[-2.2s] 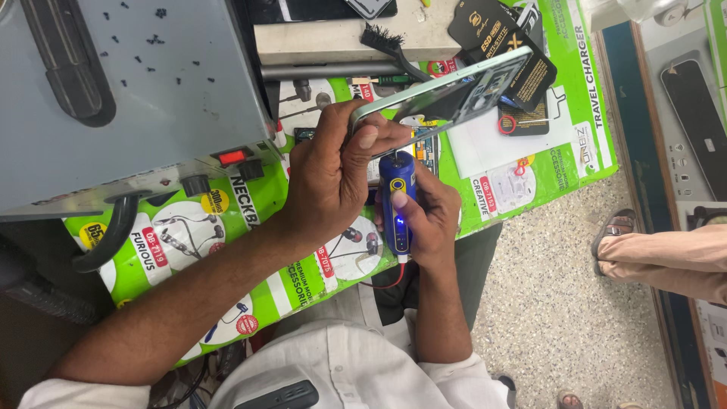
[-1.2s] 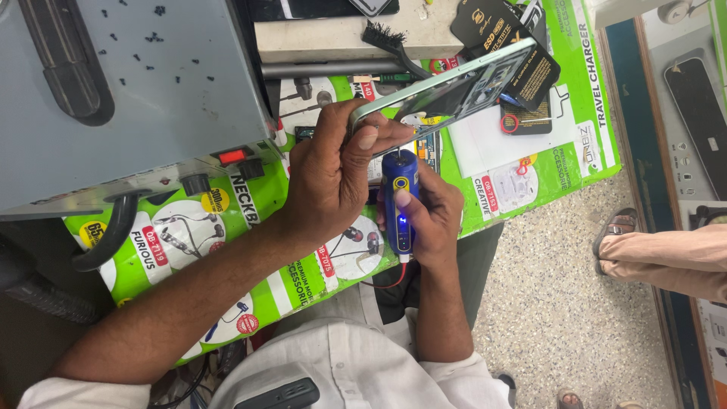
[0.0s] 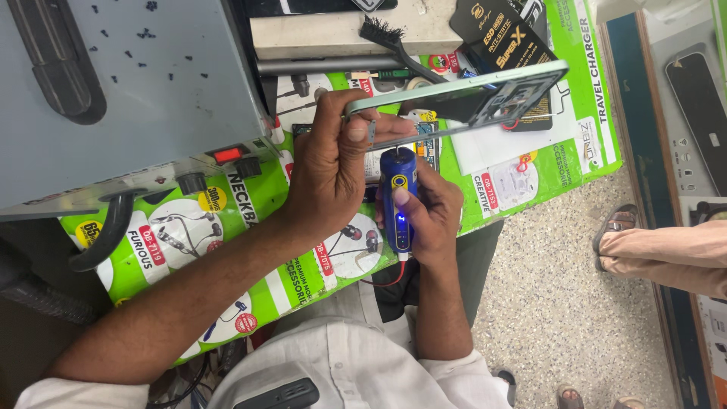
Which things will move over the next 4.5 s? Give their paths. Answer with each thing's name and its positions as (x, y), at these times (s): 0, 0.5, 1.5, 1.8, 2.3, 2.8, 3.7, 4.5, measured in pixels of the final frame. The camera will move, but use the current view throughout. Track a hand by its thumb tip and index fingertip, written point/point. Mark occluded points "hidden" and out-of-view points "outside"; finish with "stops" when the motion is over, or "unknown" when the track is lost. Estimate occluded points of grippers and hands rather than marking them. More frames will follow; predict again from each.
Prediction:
left hand: (361, 125)/(372, 106) (371, 128)/(379, 111) (372, 128)/(378, 113) (368, 127)/(373, 113) (371, 129)/(373, 115) (367, 126)/(373, 117) (364, 126)/(369, 114) (374, 133)/(375, 114)
right hand: (396, 191)/(387, 172) (397, 192)/(388, 164) (392, 194)/(388, 157) (395, 191)/(386, 165) (398, 191)/(387, 172) (400, 192)/(388, 170) (404, 189)/(393, 163) (401, 191)/(388, 169)

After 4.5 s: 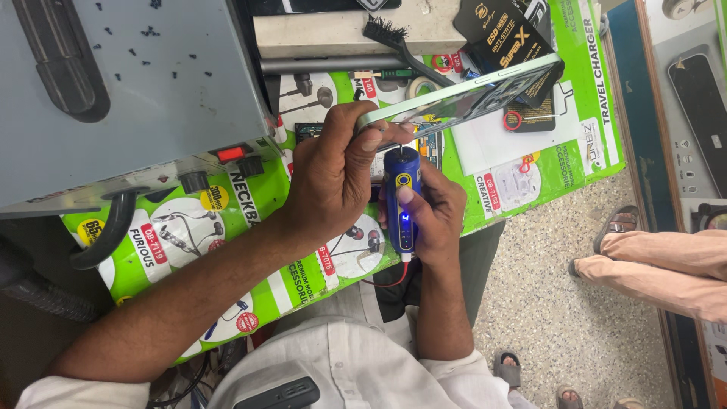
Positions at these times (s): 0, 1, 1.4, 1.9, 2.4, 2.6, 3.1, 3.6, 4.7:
mint green phone frame: (457, 100) (440, 92) (445, 94) (447, 97) (453, 94) (468, 114) (460, 101) (455, 101) (448, 98)
left hand: (377, 133)/(379, 113) (360, 112)/(371, 108) (368, 121)/(374, 109) (369, 124)/(380, 108) (380, 136)/(386, 114) (400, 164)/(400, 130) (386, 144)/(391, 118) (374, 134)/(386, 115) (363, 130)/(381, 108)

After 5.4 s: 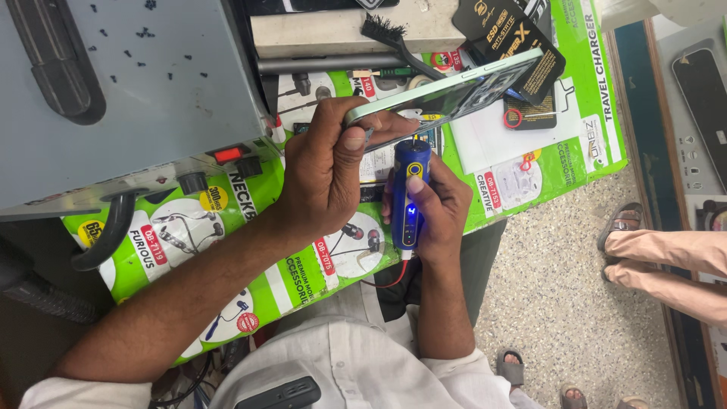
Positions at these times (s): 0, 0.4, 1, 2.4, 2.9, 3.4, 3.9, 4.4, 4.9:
mint green phone frame: (442, 97) (441, 97) (443, 95) (441, 85) (440, 78) (425, 86) (444, 116) (450, 114) (463, 123)
blue electric rotary tool: (410, 194) (414, 193) (399, 197) (392, 201) (390, 201) (409, 201) (452, 206) (464, 190) (469, 193)
left hand: (357, 131)/(376, 118) (354, 132)/(374, 116) (360, 136)/(379, 120) (366, 140)/(377, 119) (367, 136)/(379, 115) (329, 94)/(355, 103) (333, 82)/(362, 104) (388, 121)/(392, 108) (356, 105)/(348, 75)
right hand: (414, 179)/(398, 164) (419, 179)/(402, 162) (395, 186)/(388, 162) (389, 192)/(385, 154) (385, 197)/(384, 153) (410, 194)/(397, 161) (476, 188)/(451, 165) (454, 165)/(479, 150) (464, 169)/(490, 150)

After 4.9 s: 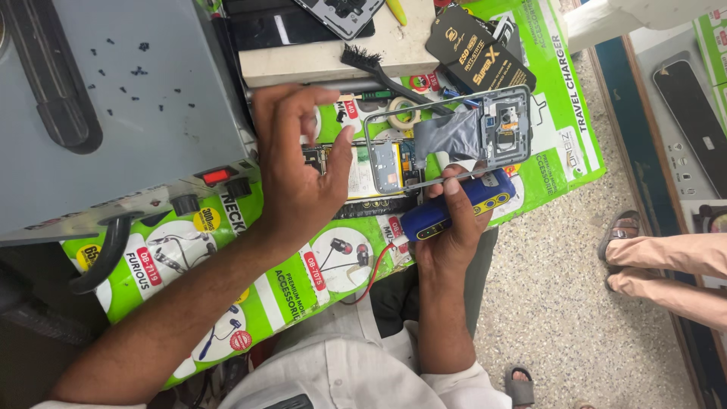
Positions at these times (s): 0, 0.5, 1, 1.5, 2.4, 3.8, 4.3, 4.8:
mint green phone frame: (448, 140) (444, 142) (395, 127) (407, 35) (417, 39) (420, 37) (427, 45) (437, 44)
blue electric rotary tool: (458, 206) (454, 207) (414, 189) (401, 167) (362, 163) (364, 157) stops
left hand: (344, 131)/(334, 105) (337, 157)/(338, 170) (347, 152)/(359, 168) (357, 79)/(360, 79) (354, 63)/(365, 81) (349, 59)/(358, 79) (355, 63)/(365, 78) (360, 62)/(374, 63)
right hand: (451, 184)/(475, 164) (448, 183)/(469, 168) (400, 165)/(413, 155) (423, 149)/(404, 122) (362, 153)/(366, 116) (357, 145)/(356, 124) (353, 141)/(358, 111) (356, 144)/(370, 105)

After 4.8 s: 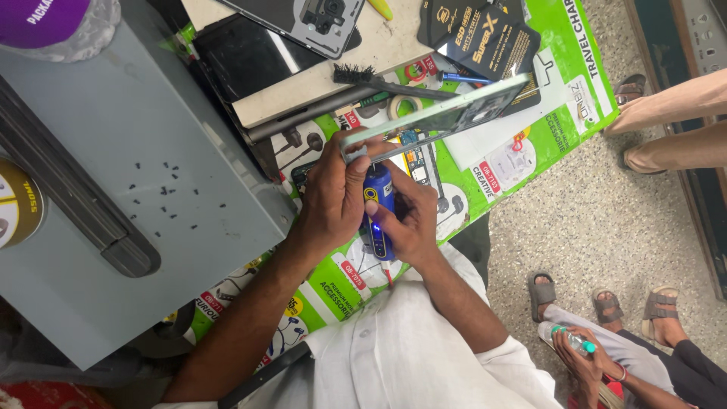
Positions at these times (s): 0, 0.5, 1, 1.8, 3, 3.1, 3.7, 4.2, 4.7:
mint green phone frame: (435, 118) (437, 123) (440, 130) (433, 127) (439, 127) (441, 127) (434, 122) (431, 119) (416, 121)
blue electric rotary tool: (379, 211) (382, 213) (381, 215) (383, 214) (382, 214) (382, 213) (383, 211) (385, 209) (395, 205)
left hand: (364, 154)/(375, 139) (364, 156)/(376, 147) (369, 159)/(380, 148) (362, 157)/(376, 152) (367, 155)/(373, 154) (370, 155)/(374, 152) (365, 153)/(373, 152) (361, 154)/(372, 153) (349, 155)/(364, 153)
right hand: (371, 208)/(375, 159) (376, 208)/(377, 161) (376, 210)/(377, 164) (378, 205)/(374, 162) (372, 204)/(366, 166) (372, 204)/(367, 165) (377, 199)/(372, 161) (380, 198)/(376, 161) (395, 190)/(381, 167)

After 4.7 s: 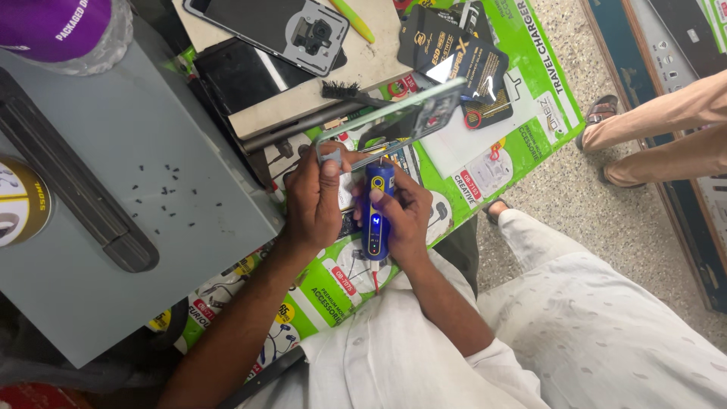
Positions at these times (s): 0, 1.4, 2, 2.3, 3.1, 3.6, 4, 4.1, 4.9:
mint green phone frame: (391, 127) (367, 140) (327, 154) (329, 141) (328, 132) (334, 136) (345, 142) stops
blue electric rotary tool: (377, 209) (434, 194) (409, 195) (402, 194) (390, 210) stops
left hand: (329, 159)/(345, 160) (311, 147)/(328, 160) (393, 228)/(385, 141) (367, 169)/(360, 106) (347, 145)/(356, 138) (354, 148)/(359, 160) (364, 153)/(367, 162) (366, 155)/(371, 168) (360, 156)/(366, 159)
right hand: (377, 194)/(363, 174) (430, 164)/(450, 141) (400, 167)/(412, 138) (383, 171)/(403, 140) (389, 202)/(376, 161) (386, 200)/(369, 171) stops

